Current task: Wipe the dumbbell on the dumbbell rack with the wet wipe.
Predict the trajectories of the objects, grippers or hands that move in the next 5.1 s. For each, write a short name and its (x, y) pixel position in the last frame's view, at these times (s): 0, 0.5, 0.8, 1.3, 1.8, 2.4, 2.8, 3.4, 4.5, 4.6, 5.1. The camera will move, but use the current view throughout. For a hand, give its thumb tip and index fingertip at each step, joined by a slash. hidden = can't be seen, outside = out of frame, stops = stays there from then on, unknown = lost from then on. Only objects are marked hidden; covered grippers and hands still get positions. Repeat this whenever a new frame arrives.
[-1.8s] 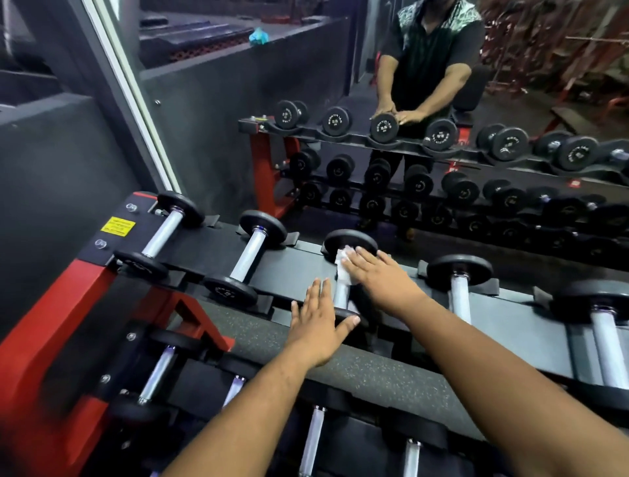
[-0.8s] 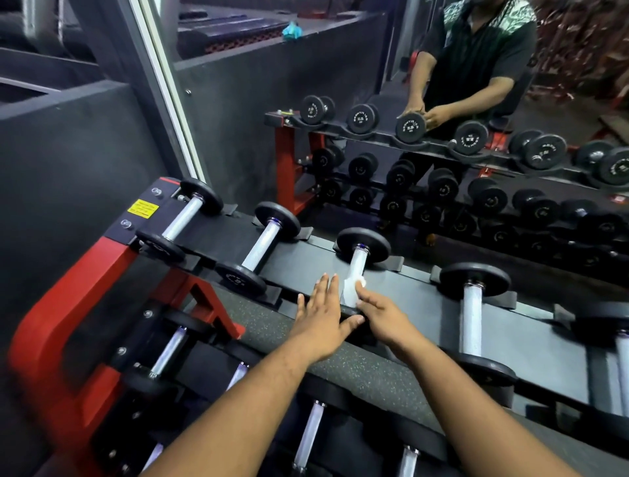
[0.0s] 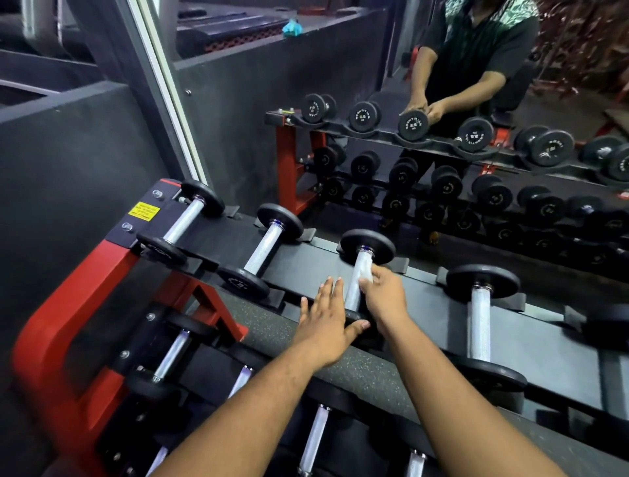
white wet wipe: (366, 269) (355, 299) (365, 264) (365, 271) (358, 276) (359, 302) (372, 264) (356, 274) (364, 299) (365, 295) (366, 280)
right hand: (362, 286)/(357, 281) (359, 306)/(351, 307) (359, 271)/(356, 268) (353, 254)/(355, 262) (343, 259)/(344, 267) (346, 284)/(345, 298) (369, 276)/(361, 268) (361, 300)/(348, 293) (363, 312)/(351, 290) (361, 296)/(356, 278) (354, 272)/(355, 275)

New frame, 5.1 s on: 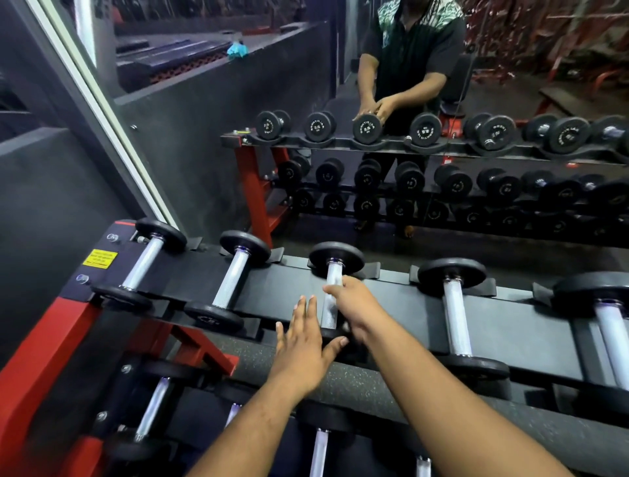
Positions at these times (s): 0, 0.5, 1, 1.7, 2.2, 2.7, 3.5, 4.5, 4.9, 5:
white wet wipe: (338, 293) (338, 284) (332, 292) (337, 312) (327, 288) (331, 292) (341, 308) outside outside outside
left hand: (342, 336)/(308, 294) (343, 336)/(308, 294) (343, 336)/(309, 295) (343, 336)/(309, 296) (344, 336)/(310, 295) (343, 337)/(309, 296) (341, 337)/(307, 295) (479, 476)/outside outside outside
right hand: (325, 288)/(326, 290) (321, 270)/(322, 274) (316, 279)/(318, 284) (326, 317)/(325, 317) (348, 300)/(333, 287) (353, 303)/(326, 283) (335, 323)/(332, 322) outside outside outside

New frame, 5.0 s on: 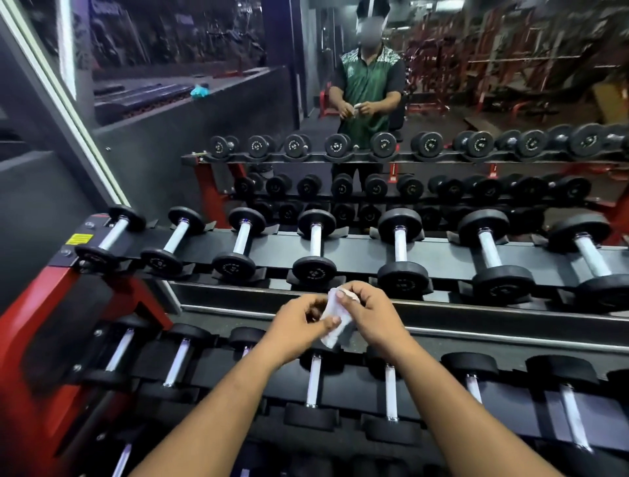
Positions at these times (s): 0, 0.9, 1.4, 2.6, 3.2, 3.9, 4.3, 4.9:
white wet wipe: (336, 316) (280, 309) (261, 298) (280, 302) (304, 297) (303, 301) (295, 315) (284, 307)
left hand: (337, 317)/(335, 314) (260, 289)/(256, 304) (266, 307)/(271, 295) (266, 292)/(280, 298) (289, 298)/(285, 280) (284, 293)/(285, 284) (282, 295)/(285, 290) (274, 287)/(279, 278)
right hand: (337, 293)/(334, 299) (295, 321)/(304, 333) (268, 294)/(266, 296) (279, 286)/(279, 291) (307, 289)/(314, 282) (309, 300)/(319, 292) (287, 317)/(296, 301) (287, 305)/(288, 303)

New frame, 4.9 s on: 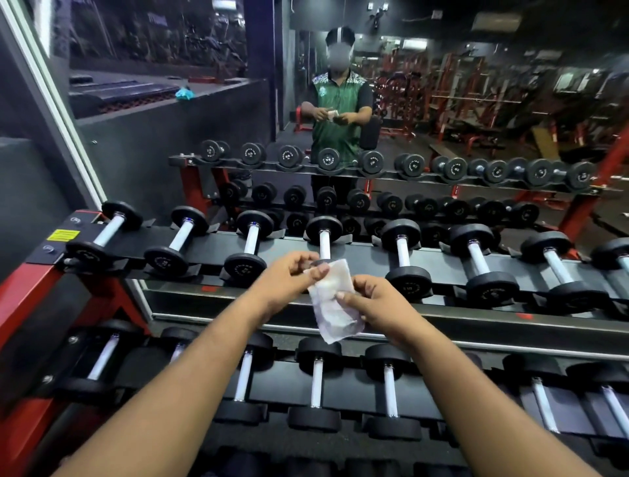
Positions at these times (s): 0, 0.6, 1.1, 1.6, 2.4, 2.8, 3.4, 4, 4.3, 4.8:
white wet wipe: (334, 300) (331, 304) (381, 287) (365, 274) (322, 251) (323, 253) (321, 252) (326, 237) (331, 252) (331, 246)
left hand: (330, 280)/(327, 274) (314, 291)/(328, 288) (374, 289)/(373, 268) (349, 277)/(341, 263) (342, 261)/(310, 246) (342, 267)/(312, 244) stops
right hand: (337, 299)/(335, 298) (348, 300)/(338, 295) (385, 288)/(377, 271) (372, 271)/(363, 264) (339, 257)/(320, 253) (338, 253)/(319, 246) (336, 261)/(317, 254) (326, 242)/(323, 240) (332, 258)/(325, 255) (328, 248)/(327, 246)

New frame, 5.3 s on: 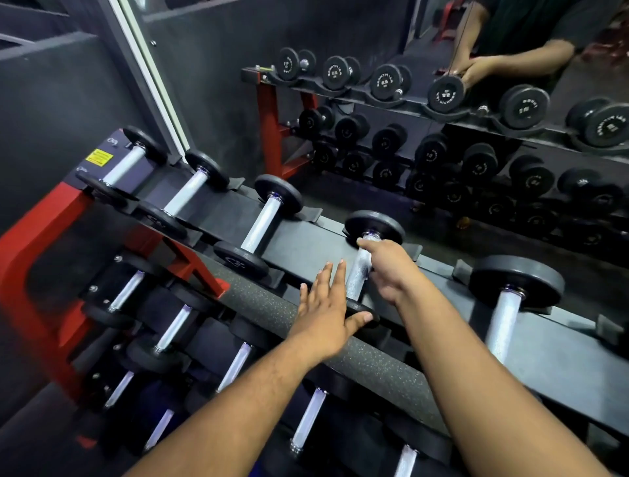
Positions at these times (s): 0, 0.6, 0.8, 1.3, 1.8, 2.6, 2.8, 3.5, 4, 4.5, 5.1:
white wet wipe: (367, 256) (372, 260) (355, 251) (362, 270) (373, 269) (371, 260) (360, 254) (355, 287) (352, 271) (355, 267) (359, 269)
right hand: (352, 240)/(354, 246) (364, 237)/(359, 245) (356, 234)/(351, 242) (359, 253)/(355, 260) (369, 266)/(362, 262) (360, 235)/(356, 243) (356, 237)/(351, 246) (353, 282)/(348, 287) (366, 299)/(345, 279) (368, 292)/(345, 274) (372, 294)/(355, 263)

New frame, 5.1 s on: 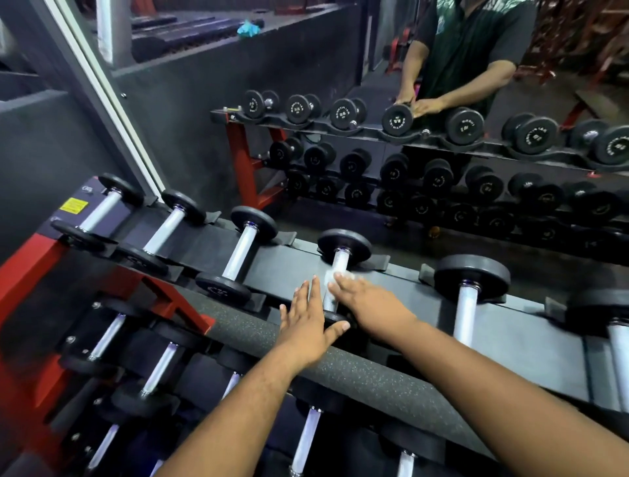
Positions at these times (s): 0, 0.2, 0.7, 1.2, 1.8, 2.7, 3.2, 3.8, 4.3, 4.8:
white wet wipe: (334, 282) (336, 269) (345, 273) (334, 276) (329, 284) (331, 293) (342, 287) (338, 258) (371, 296) (485, 313)
left hand: (346, 321)/(313, 276) (347, 321)/(313, 276) (344, 320)/(314, 275) (345, 320)/(313, 275) (345, 320)/(313, 276) (346, 321)/(313, 276) (346, 320)/(313, 276) (347, 320)/(311, 276) (348, 321)/(307, 279) (480, 374)/(425, 318)
right hand: (348, 304)/(330, 277) (347, 293)/(329, 263) (331, 276)/(335, 268) (330, 277)/(327, 278) (347, 297)/(330, 275) (351, 316)/(329, 289) (332, 279)/(329, 277) (348, 282)/(335, 262) (389, 311)/(372, 297) (509, 340)/(483, 318)

